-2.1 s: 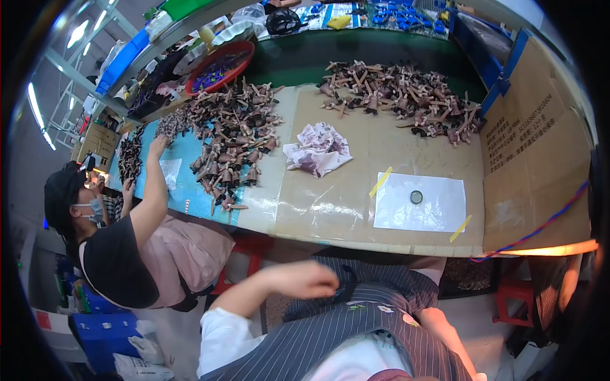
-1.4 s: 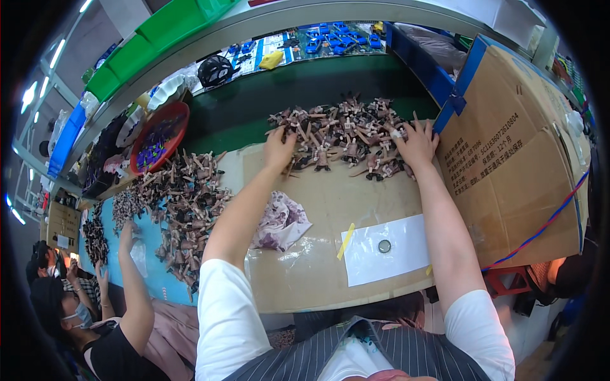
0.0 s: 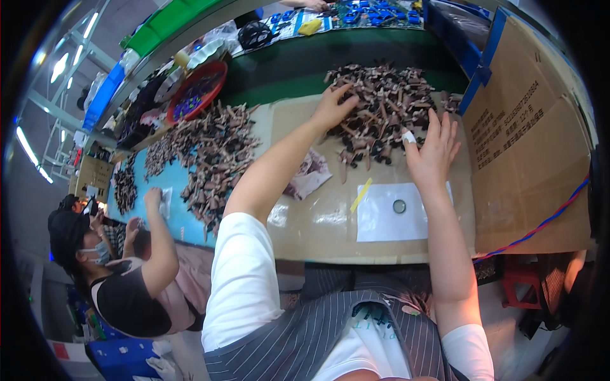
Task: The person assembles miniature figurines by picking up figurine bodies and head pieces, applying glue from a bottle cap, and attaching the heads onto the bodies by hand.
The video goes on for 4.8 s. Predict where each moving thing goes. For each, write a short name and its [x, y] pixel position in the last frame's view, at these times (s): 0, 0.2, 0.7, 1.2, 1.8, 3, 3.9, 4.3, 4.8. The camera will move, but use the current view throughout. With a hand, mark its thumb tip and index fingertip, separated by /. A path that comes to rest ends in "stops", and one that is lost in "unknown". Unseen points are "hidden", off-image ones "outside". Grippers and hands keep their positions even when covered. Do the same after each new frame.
pile of brown figurine bodies: [379, 107] [384, 121] stops
purple-stained white rag: [309, 174] [309, 174] [291, 145] [289, 157] stops
brown figurine body: hidden hidden hidden hidden hidden [348, 158] [336, 162] [316, 225] [363, 260]
left hand: [356, 99]/[349, 85] [328, 112]/[326, 99] [290, 159]/[286, 142] [270, 246]/[268, 233] [274, 253]/[275, 245] [302, 254]/[305, 246] [340, 161]/[325, 154] [312, 227]/[311, 206] [363, 266]/[367, 249]
right hand: [410, 132]/[439, 110] [407, 259]/[406, 227] [517, 258]/[515, 253] [528, 174]/[523, 179] [518, 174]/[517, 182] [435, 193]/[439, 195] [465, 230]/[465, 215] [456, 245]/[450, 228] [449, 246]/[448, 235]

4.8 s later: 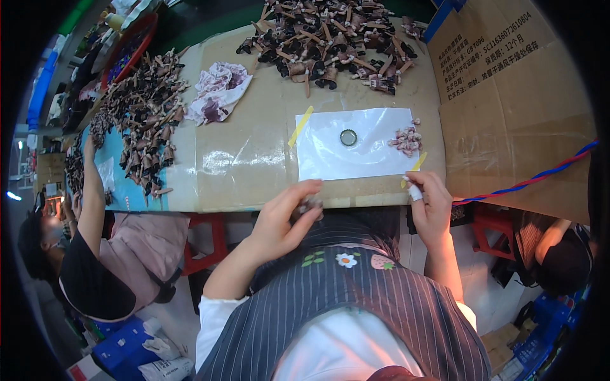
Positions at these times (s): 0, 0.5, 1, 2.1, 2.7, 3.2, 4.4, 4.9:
brown figurine body: [309, 205] [326, 218] [305, 188] [308, 189] [306, 180] [309, 178] [332, 182] [339, 199]
small pink figurine piece: hidden hidden hidden [379, 149] [362, 142] [364, 140] [345, 177] [352, 199]
left hand: [312, 212]/[315, 191] [325, 227]/[331, 207] [307, 197]/[312, 180] [310, 197]/[313, 182] [306, 190]/[308, 169] [309, 189]/[311, 171] [328, 191]/[333, 170] [334, 210]/[343, 188]
right hand: [417, 187]/[415, 174] [415, 191]/[408, 173] [414, 168]/[408, 152] [388, 160]/[383, 149] [380, 155]/[369, 142] [380, 156]/[370, 143] [355, 189]/[350, 175] [367, 211]/[357, 197]

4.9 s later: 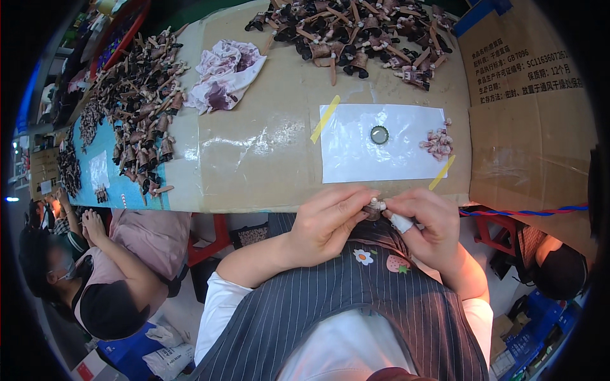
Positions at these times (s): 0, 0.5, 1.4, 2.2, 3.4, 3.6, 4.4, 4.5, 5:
brown figurine body: [372, 209] [375, 236] [373, 253] [370, 249] [383, 248] [383, 249] [372, 243] [374, 242] [377, 243]
small pink figurine piece: [382, 205] [383, 234] [379, 252] [376, 247] [388, 247] [388, 248] [378, 241] [379, 241] [383, 242]
left hand: [362, 216]/[375, 194] [362, 237]/[377, 218] [357, 255]/[378, 239] [355, 245]/[374, 233] [375, 248]/[390, 233] [375, 248]/[390, 234] [368, 242]/[376, 227] [369, 241]/[376, 226] [370, 242]/[385, 229]
right hand: [396, 219]/[388, 204] [395, 252]/[390, 233] [380, 247]/[375, 261] [376, 241]/[372, 259] [388, 243]/[385, 258] [387, 243]/[385, 259] [379, 237]/[377, 252] [379, 236]/[378, 251] [386, 237]/[385, 252]

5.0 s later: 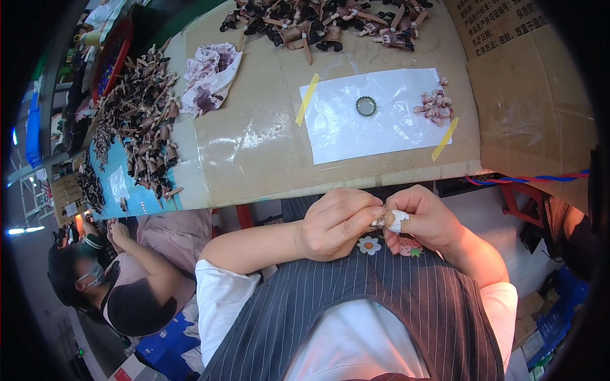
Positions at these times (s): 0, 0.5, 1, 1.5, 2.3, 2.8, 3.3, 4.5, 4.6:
brown figurine body: [376, 223] [348, 175] [241, 149] [190, 151] stops
brown figurine body: [293, 34] [293, 34] [293, 34] [299, 74] [310, 152] [324, 154] [355, 158] [363, 214] [364, 213]
small pink figurine piece: [381, 221] [353, 168] hidden hidden hidden hidden hidden hidden hidden
small pink figurine piece: hidden hidden hidden hidden [378, 111] [380, 108] [363, 151] [368, 210] [368, 210]
left hand: [370, 222]/[380, 208] [332, 175]/[348, 150] [244, 150]/[231, 120] [321, 26]/[297, 32] [312, 159]/[314, 130] [321, 162]/[319, 141] [347, 168]/[348, 146] [354, 212]/[355, 196] [354, 211]/[356, 196]
right hand: [382, 216]/[385, 232] [440, 132]/[432, 112] [432, 139]/[424, 123] [431, 154]/[420, 134] [402, 128]/[386, 110] [403, 129]/[385, 109] [385, 164]/[369, 145] [379, 225]/[373, 204] [379, 225]/[373, 203]

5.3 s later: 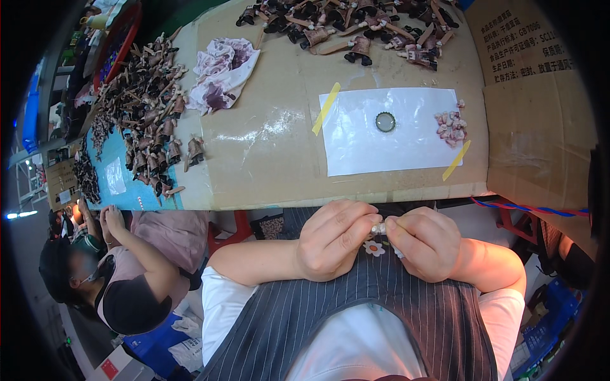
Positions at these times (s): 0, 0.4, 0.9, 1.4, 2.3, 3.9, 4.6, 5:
brown figurine body: [376, 230] [374, 221] [312, 171] [215, 152] stops
brown figurine body: [359, 49] [359, 49] [359, 49] [359, 49] [334, 176] [370, 176] [378, 202] [378, 214]
small pink figurine piece: hidden hidden hidden hidden [451, 146] [378, 173] [384, 201] [384, 213]
left hand: [367, 227]/[373, 215] [366, 225]/[370, 208] [308, 178]/[308, 157] [332, 71]/[327, 51] [327, 177]/[328, 151] [360, 185]/[366, 167] [370, 206]/[375, 188] [370, 215]/[374, 198]
right hand: [390, 242]/[390, 222] [392, 232]/[388, 214] [414, 189]/[410, 168] [449, 152]/[459, 148] [460, 166]/[456, 141] [400, 184]/[388, 170] [403, 218]/[389, 196] [401, 223]/[388, 205]

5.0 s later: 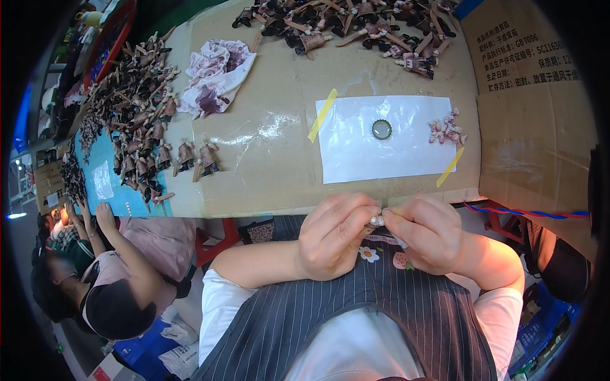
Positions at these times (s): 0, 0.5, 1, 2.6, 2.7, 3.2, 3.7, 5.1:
brown figurine body: [376, 221] [368, 208] [361, 202] [368, 215] [365, 212] [331, 187] hidden [171, 134]
brown figurine body: [311, 42] [311, 42] [311, 42] [311, 42] [311, 42] [311, 42] [317, 39] [336, 166]
small pink figurine piece: [381, 220] [375, 208] [368, 203] [374, 214] [372, 211] [339, 190] hidden hidden
small pink figurine piece: hidden hidden hidden hidden hidden hidden [434, 151] [390, 131]
left hand: [367, 222]/[372, 206] [363, 211]/[366, 194] [359, 206]/[360, 189] [362, 211]/[364, 203] [359, 209]/[360, 202] [318, 191]/[320, 201] [316, 53]/[314, 39] [334, 171]/[333, 144]
right hand: [398, 230]/[386, 212] [396, 224]/[382, 204] [388, 220]/[383, 205] [396, 219]/[392, 205] [399, 216]/[394, 201] [441, 150]/[434, 129] [436, 157]/[437, 143] [410, 145]/[399, 131]

